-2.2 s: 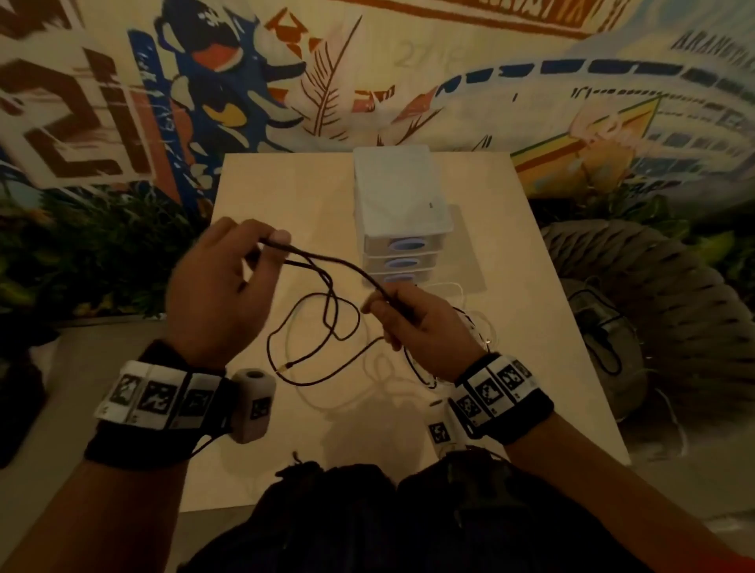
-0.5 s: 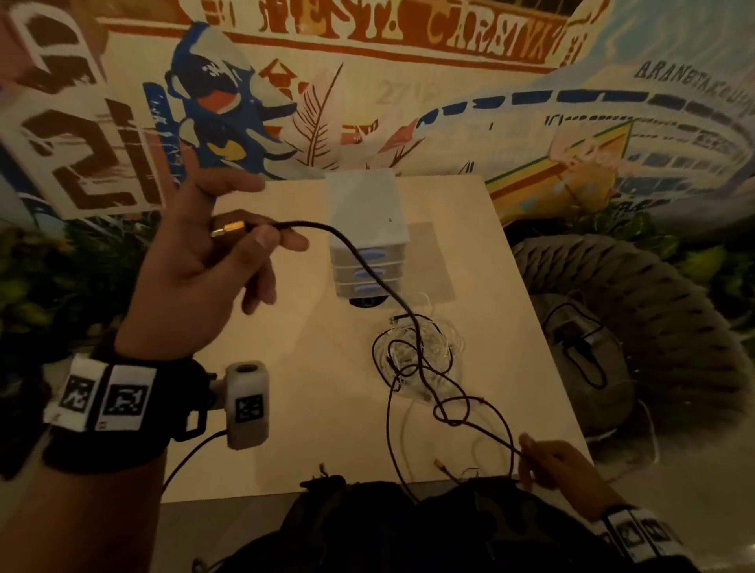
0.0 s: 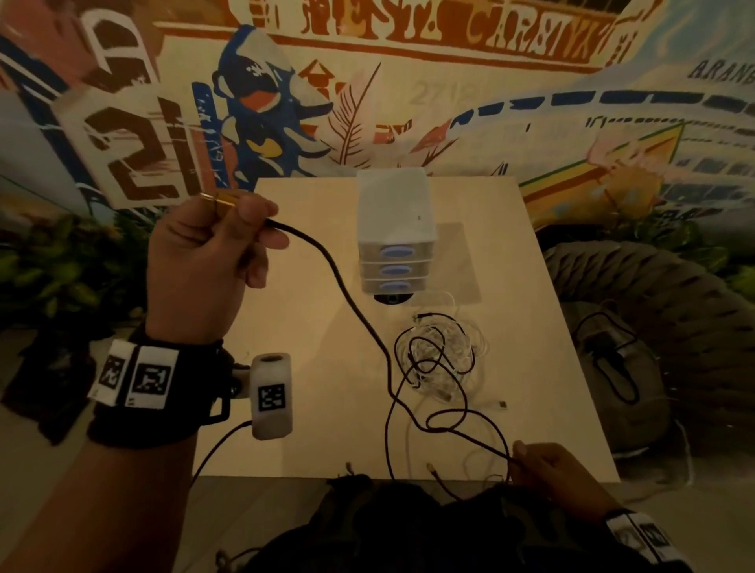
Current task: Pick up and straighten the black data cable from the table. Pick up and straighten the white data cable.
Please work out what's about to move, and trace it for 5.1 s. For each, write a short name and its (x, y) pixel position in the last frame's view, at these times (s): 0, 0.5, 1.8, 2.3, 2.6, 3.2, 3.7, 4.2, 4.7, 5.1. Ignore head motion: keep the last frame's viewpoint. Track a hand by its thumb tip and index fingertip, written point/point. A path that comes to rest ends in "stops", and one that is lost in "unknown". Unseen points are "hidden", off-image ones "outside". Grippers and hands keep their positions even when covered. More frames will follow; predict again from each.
black cable with gold plugs: (395, 396) (383, 408) (393, 370) (359, 391) (293, 371) (297, 361) (320, 338) (332, 332) (400, 294) (390, 328)
black cable with green plug: (431, 348) (431, 348) (431, 348) (431, 348) (431, 348) (431, 348) (432, 335) (438, 292) (434, 254) (425, 291)
left hand: (247, 186)/(271, 200) (254, 196)/(289, 224) (300, 187)/(292, 223) (275, 211)/(266, 238) (286, 232)/(276, 253) (307, 253)/(297, 273) (330, 252)/(319, 276) (370, 246)/(373, 264) (433, 308)/(424, 288) (409, 332)/(403, 333)
right hand: (516, 445)/(528, 486) (491, 486)/(498, 499) (443, 426)/(444, 442) (441, 470)/(445, 469) (468, 366)/(458, 376) (449, 308)/(453, 306) (446, 319)/(452, 316) (449, 266)/(452, 263) (445, 236)/(454, 232) (470, 222)/(476, 221)

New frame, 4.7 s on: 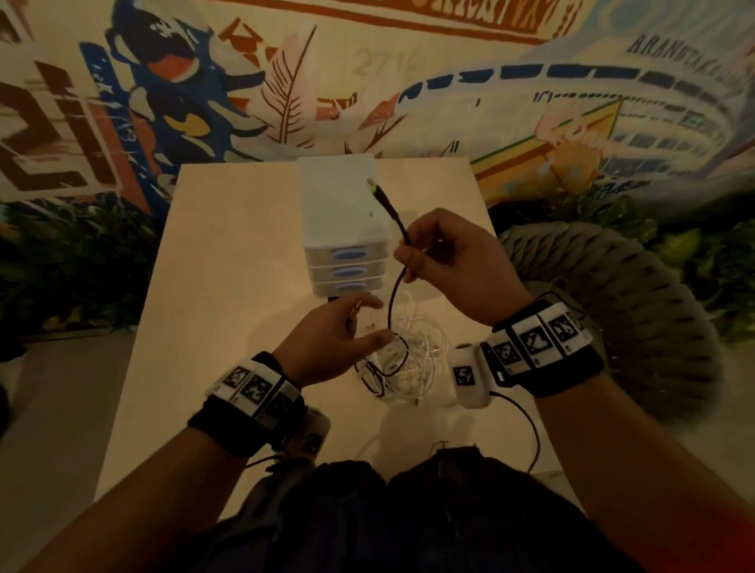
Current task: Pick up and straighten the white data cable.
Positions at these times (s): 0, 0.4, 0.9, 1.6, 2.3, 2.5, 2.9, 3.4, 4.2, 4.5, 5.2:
black cable with gold plugs: (354, 312) (346, 343) (284, 384) (262, 398) (244, 372) (239, 371) (214, 362) (195, 362) (210, 367) (215, 369) (242, 270)
black cable with green plug: (389, 337) (386, 341) (365, 348) (359, 363) (310, 347) (305, 339) (300, 317) (292, 308) (337, 296) (319, 271) (320, 244)
left hand: (392, 327)/(380, 302) (367, 348)/(361, 347) (337, 307)/(339, 322) (324, 311)/(319, 305) (234, 232)/(257, 261) (208, 225)/(233, 256) (133, 195)/(170, 227) (162, 196)/(192, 226) (315, 280)/(308, 288) (263, 230)/(268, 248) (272, 261)/(274, 263)
right hand: (400, 251)/(411, 245) (428, 233)/(435, 232) (445, 352)/(448, 348) (419, 314)/(416, 304) (355, 368)/(354, 364) (358, 366)/(357, 361) (391, 330)/(390, 322) (350, 352)/(354, 351) (345, 317)/(355, 320) (370, 325)/(376, 322) (391, 245)/(387, 266)

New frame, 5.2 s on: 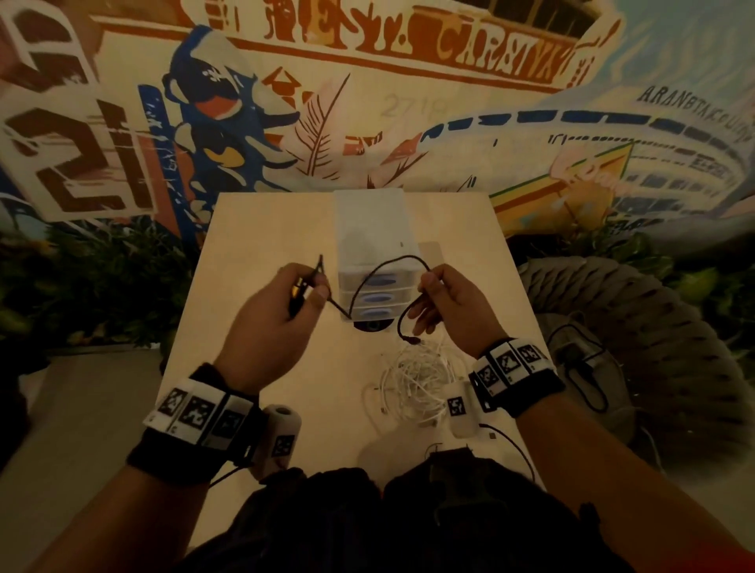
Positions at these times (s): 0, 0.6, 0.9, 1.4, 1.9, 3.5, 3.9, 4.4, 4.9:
black cable with gold plugs: (296, 293) (337, 328) (278, 399) (256, 405) (231, 429) (306, 433) (346, 474) (342, 456) (338, 431)
black cable with green plug: (372, 272) (370, 340) (352, 333) (368, 362) (302, 390) (381, 502) (414, 487) (377, 507) (447, 455)
left hand: (324, 285)/(324, 287) (366, 315)/(364, 331) (341, 297)/(350, 315) (325, 300)/(343, 321) (315, 340)/(338, 348) (305, 263)/(291, 290) (409, 333)/(399, 372) (383, 312)/(411, 328) (346, 274)/(357, 310)
right hand: (427, 274)/(423, 293) (398, 301)/(392, 308) (389, 333)/(384, 323) (382, 272)/(375, 270) (315, 315)/(316, 315) unknown

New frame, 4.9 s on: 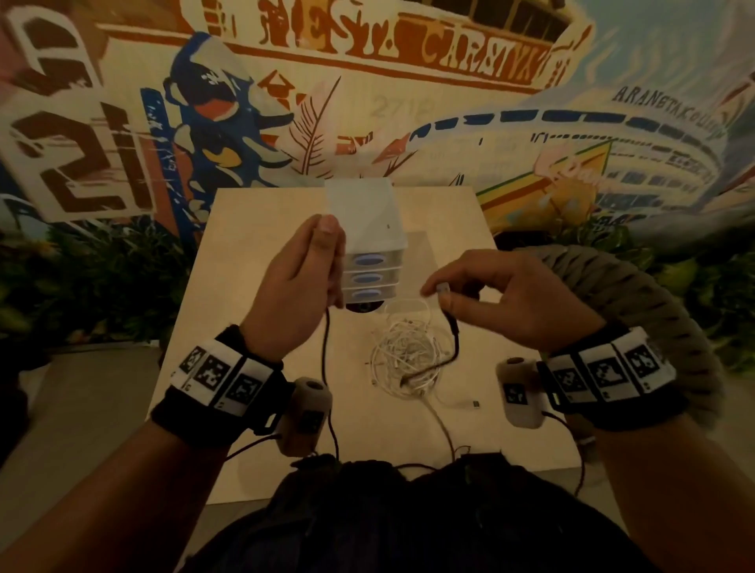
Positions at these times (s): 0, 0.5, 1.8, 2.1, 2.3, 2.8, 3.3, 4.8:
black cable with gold plugs: (324, 360) (353, 376) (366, 359) (377, 395) (376, 407) (350, 425) (359, 423) (308, 346)
black cable with green plug: (419, 378) (401, 410) (371, 364) (387, 402) (385, 416) (357, 431) (364, 420) (313, 343)
white data cable: (406, 354) (406, 354) (406, 354) (406, 354) (406, 354) (414, 359) (456, 346) (383, 285)
left hand: (330, 224)/(341, 259) (364, 254)/(391, 270) (259, 191)/(270, 215) (317, 235)/(313, 250) (336, 269)/(345, 266) (324, 296)/(337, 292) (369, 288)/(382, 291) (272, 174)/(295, 187)
right hand: (440, 295)/(425, 288) (379, 272)/(385, 261) unknown

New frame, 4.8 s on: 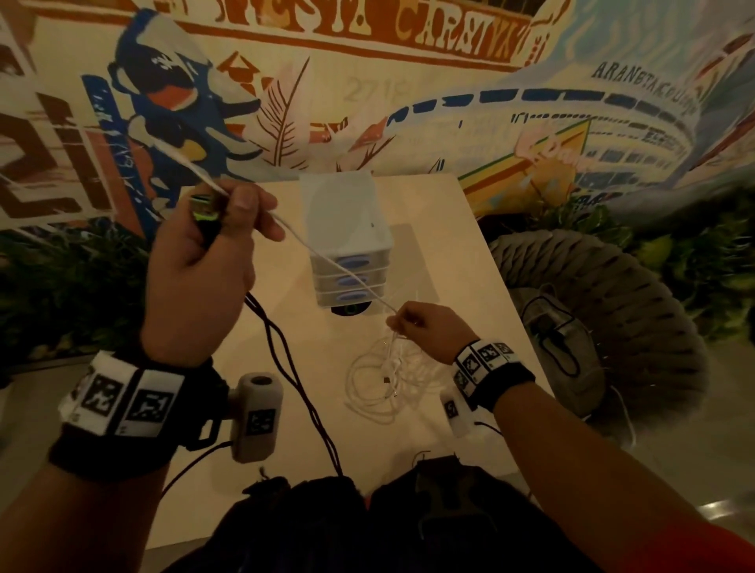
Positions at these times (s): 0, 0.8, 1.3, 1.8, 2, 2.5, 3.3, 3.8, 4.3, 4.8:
black cable with gold plugs: (295, 388) (276, 374) (274, 359) (245, 359) (243, 364) (248, 366) (254, 369) (245, 368) (277, 394) (294, 418)
black cable with green plug: (301, 384) (348, 406) (309, 394) (289, 399) (307, 391) (352, 399) (312, 393) (297, 399) (335, 415) (351, 434)
white data cable: (372, 293) (358, 313) (347, 293) (320, 279) (321, 271) (351, 268) (322, 308) (374, 282) (360, 330) (391, 311)
tangle of thin white cords: (395, 372) (379, 364) stops
left hand: (236, 188)/(266, 202) (336, 260)/(344, 295) (296, 217)/(312, 214) (212, 189)/(236, 187) (245, 212)/(266, 219) (356, 275)/(352, 291) (283, 236)/(273, 272) (248, 221)/(256, 265) (320, 252)/(332, 292) (361, 277)/(379, 312)
right hand: (388, 318)/(398, 330) (350, 274)/(342, 270) (369, 336)/(371, 344) (389, 332)/(392, 339) (394, 306)/(391, 316) (359, 296)/(354, 295) (382, 339)/(373, 345) (512, 357)/(498, 373) (513, 490)/(504, 455) (392, 321)/(379, 317)

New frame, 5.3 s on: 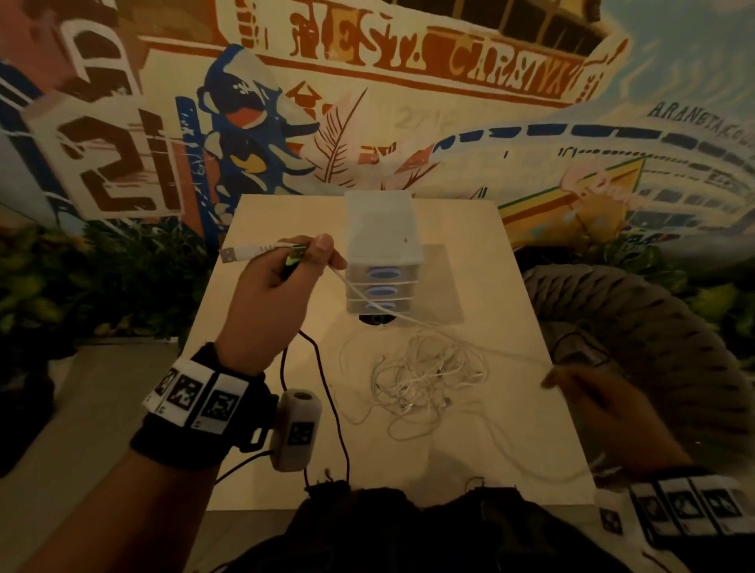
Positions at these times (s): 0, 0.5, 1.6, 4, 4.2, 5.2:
black cable with gold plugs: (283, 372) (318, 381) (353, 375) (431, 353) (497, 369) (460, 381)
black cable with green plug: (330, 399) (352, 394) (371, 399) (438, 345) (503, 374) (477, 384)
white data cable: (436, 332) (378, 329) (390, 324) (495, 404) (474, 411) (458, 393)
left hand: (319, 236)/(338, 264) (393, 259)/(388, 296) (402, 267)/(412, 282) (393, 249)/(388, 254) (483, 390)/(486, 334) (413, 330)/(391, 331)
right hand: (557, 374)/(546, 387) (471, 422)/(460, 394) (411, 256)/(408, 226) (514, 384)/(512, 395) (470, 365)/(473, 370) (498, 454)/(522, 483)

